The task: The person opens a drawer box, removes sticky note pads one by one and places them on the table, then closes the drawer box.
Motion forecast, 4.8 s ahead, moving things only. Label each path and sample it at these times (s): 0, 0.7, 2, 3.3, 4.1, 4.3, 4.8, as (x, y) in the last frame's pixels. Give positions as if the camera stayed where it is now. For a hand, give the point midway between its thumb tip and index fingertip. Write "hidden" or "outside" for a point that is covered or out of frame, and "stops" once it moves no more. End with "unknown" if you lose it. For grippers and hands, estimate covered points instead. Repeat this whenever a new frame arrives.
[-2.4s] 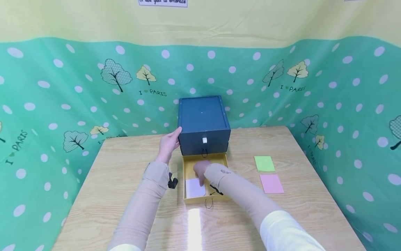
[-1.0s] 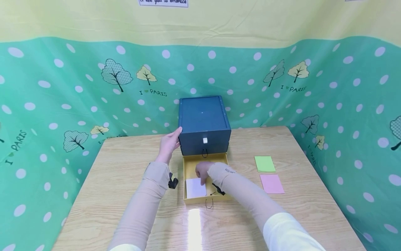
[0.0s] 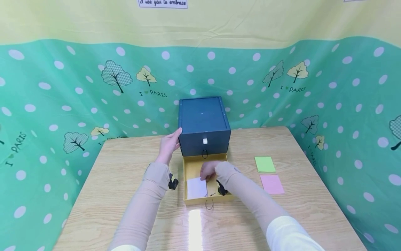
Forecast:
white sticky note pad: (197, 188) (195, 182) (199, 177) (211, 177) (224, 177) (229, 175) (244, 174)
right hand: (200, 181) (197, 175) (200, 170) (212, 169) (225, 169) (231, 168) (245, 169)

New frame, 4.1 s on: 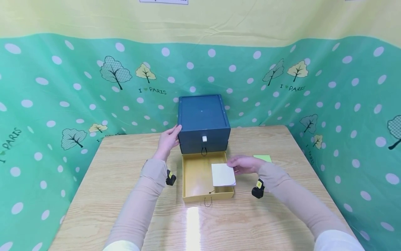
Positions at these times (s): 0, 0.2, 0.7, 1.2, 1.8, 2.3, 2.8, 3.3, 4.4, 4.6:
white sticky note pad: (223, 175) (228, 173) (244, 172) (248, 174) (257, 183) (268, 191) (273, 198) (277, 203) stops
right hand: (224, 167) (230, 166) (244, 167) (251, 170) (261, 179) (272, 186) (278, 194) (282, 199) stops

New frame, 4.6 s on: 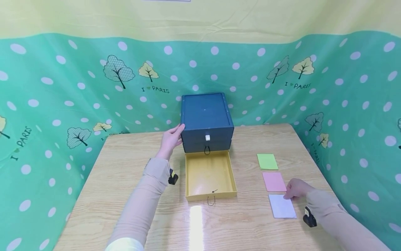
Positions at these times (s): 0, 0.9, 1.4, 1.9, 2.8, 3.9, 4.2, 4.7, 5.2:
right hand: (288, 199) (289, 190) (283, 180) (269, 172) (244, 172) (221, 191) (214, 205) (211, 213) (207, 209)

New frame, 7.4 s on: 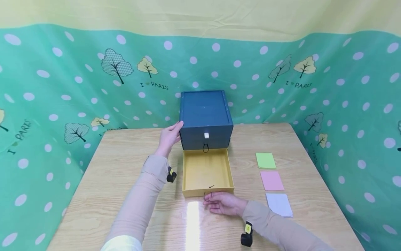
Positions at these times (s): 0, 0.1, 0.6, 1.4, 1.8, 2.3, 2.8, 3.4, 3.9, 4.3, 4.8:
yellow drawer with loop handle: (207, 172) (207, 172) (207, 171) (208, 169) (208, 168) (208, 167) (208, 166) (208, 165) stops
right hand: (203, 202) (203, 201) (204, 197) (205, 191) (205, 190) (205, 188) (205, 186) (204, 183) (204, 181) (203, 179) (203, 177)

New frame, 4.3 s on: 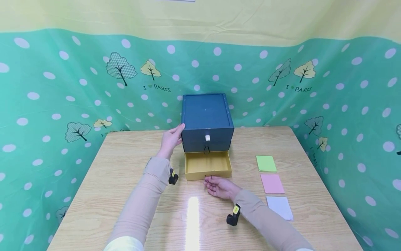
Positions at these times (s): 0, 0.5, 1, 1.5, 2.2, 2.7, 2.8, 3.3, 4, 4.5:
yellow drawer with loop handle: (208, 165) (208, 164) (208, 163) (207, 162) (207, 161) (207, 160) (207, 159) stops
right hand: (204, 181) (204, 178) (204, 176) (204, 174) (204, 171) (203, 169) (203, 168) (203, 165) (203, 161) (203, 159)

